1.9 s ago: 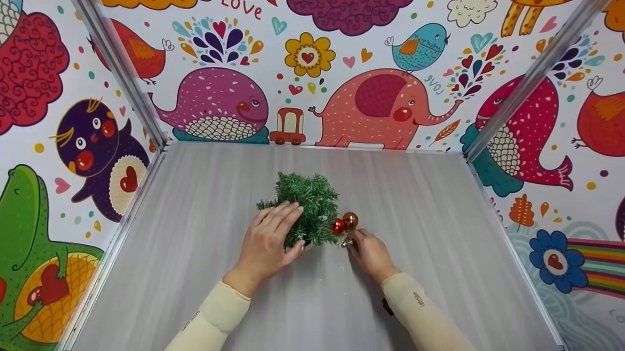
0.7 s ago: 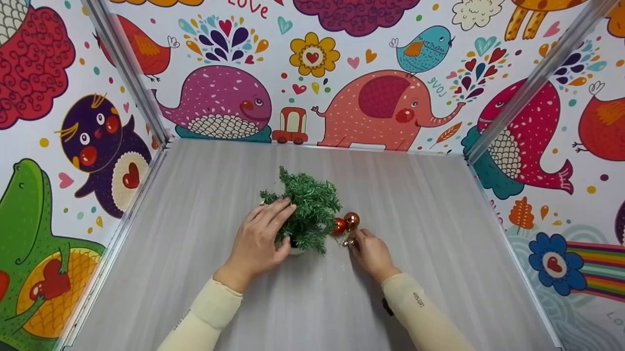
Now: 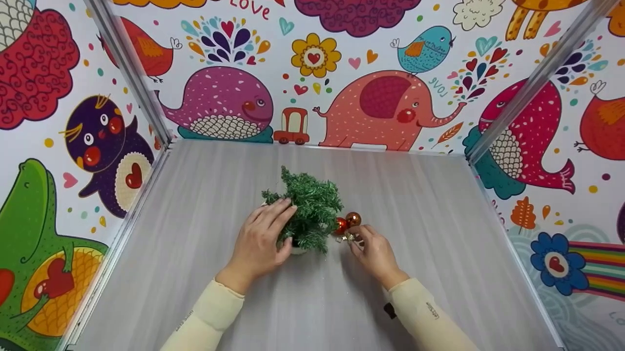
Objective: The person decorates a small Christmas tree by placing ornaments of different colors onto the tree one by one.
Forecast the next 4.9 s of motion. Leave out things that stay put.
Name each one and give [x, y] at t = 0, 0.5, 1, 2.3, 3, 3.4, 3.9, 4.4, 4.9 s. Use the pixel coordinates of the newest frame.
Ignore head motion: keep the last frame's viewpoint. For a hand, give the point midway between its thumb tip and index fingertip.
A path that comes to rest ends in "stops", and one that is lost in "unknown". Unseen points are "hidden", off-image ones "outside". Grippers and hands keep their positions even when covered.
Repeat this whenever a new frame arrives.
small gold ornament: [348, 237] [342, 241] [322, 249] hidden [307, 252] [311, 251] [314, 247] [312, 252] [312, 254]
left hand: [292, 227] [299, 229] [307, 244] [302, 251] [301, 248] [302, 246] stops
right hand: [349, 242] [345, 246] [325, 253] [313, 261] [311, 253] [317, 249] [319, 244] stops

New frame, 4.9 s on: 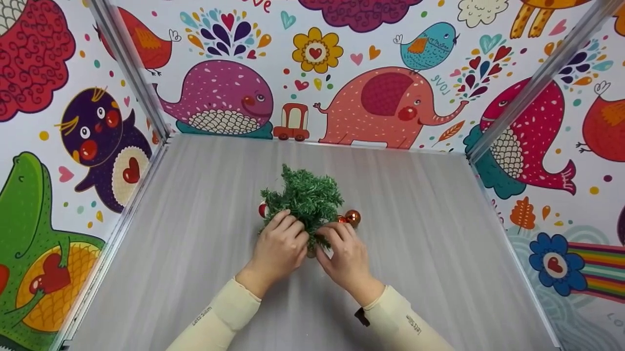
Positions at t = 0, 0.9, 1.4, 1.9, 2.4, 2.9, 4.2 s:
left hand: [303, 242] [316, 232] [314, 230] [312, 230] [310, 230] stops
right hand: [317, 242] [343, 244] [353, 250] [351, 251] [358, 246] [360, 228] [357, 222]

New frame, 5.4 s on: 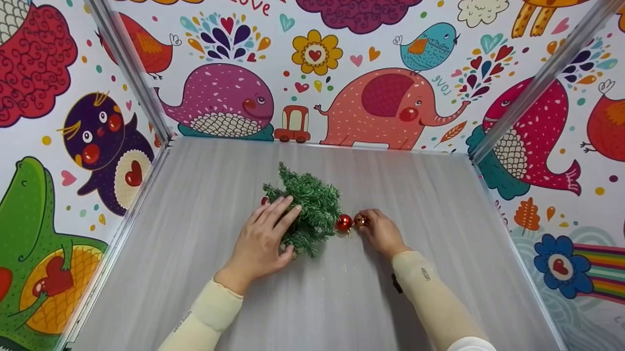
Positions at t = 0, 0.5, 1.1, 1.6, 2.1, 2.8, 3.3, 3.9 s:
shiny copper ball ornament: [361, 221] [361, 222] [362, 222] [362, 221] [362, 221] [363, 221] [365, 218] [349, 223]
left hand: [295, 230] [289, 228] [283, 226] [279, 224] [278, 223] [279, 225] [280, 226] [288, 223]

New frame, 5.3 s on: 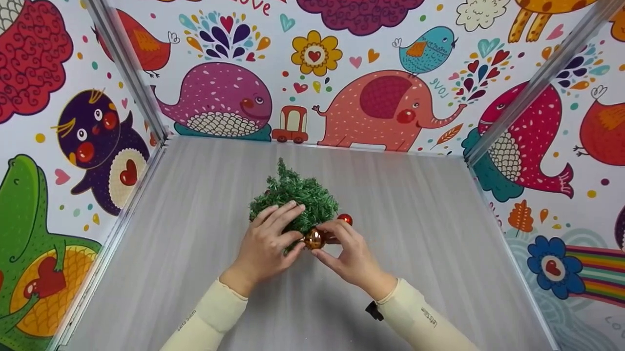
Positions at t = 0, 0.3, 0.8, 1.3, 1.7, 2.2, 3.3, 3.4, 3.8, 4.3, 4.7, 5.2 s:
shiny copper ball ornament: [313, 239] [312, 239] [309, 242] [301, 250] [303, 253] [307, 243] stops
left hand: [301, 245] [299, 241] [298, 238] [300, 238] [299, 237] [296, 231] [293, 226] [293, 227] [294, 230] [305, 222] stops
right hand: [315, 245] [315, 245] [311, 246] [306, 247] [305, 243] [312, 232] [310, 226] [310, 228] [310, 229] [313, 230] [322, 231] [337, 232]

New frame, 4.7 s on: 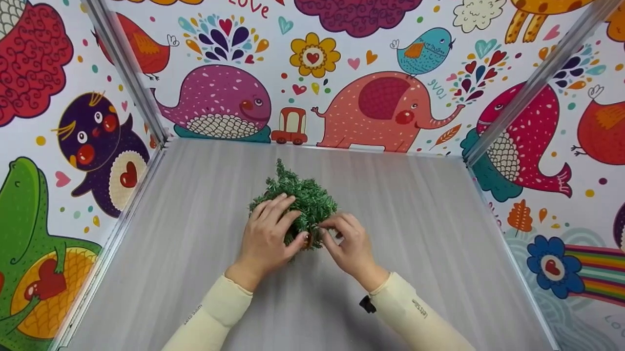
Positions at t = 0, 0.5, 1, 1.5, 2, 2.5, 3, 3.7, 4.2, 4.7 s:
right hand: [321, 232] [336, 232] [354, 233] [362, 232] [361, 230] [349, 223] stops

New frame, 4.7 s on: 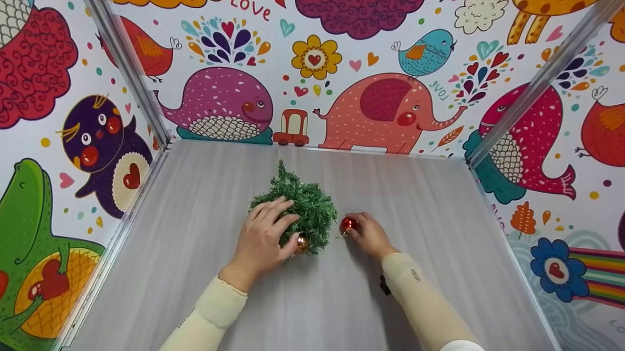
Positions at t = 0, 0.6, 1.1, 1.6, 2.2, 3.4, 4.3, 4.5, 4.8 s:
shiny red ball ornament: [348, 225] [347, 225] [348, 226] [348, 226] [348, 226] [345, 231] [329, 242] [325, 243] [321, 243]
left hand: [296, 229] [282, 221] [280, 220] [288, 223] [287, 220] [285, 221] [288, 223] [290, 229] [296, 244]
right hand: [346, 227] [347, 227] [347, 228] [348, 228] [348, 228] [345, 236] [330, 248] [326, 248] [322, 248]

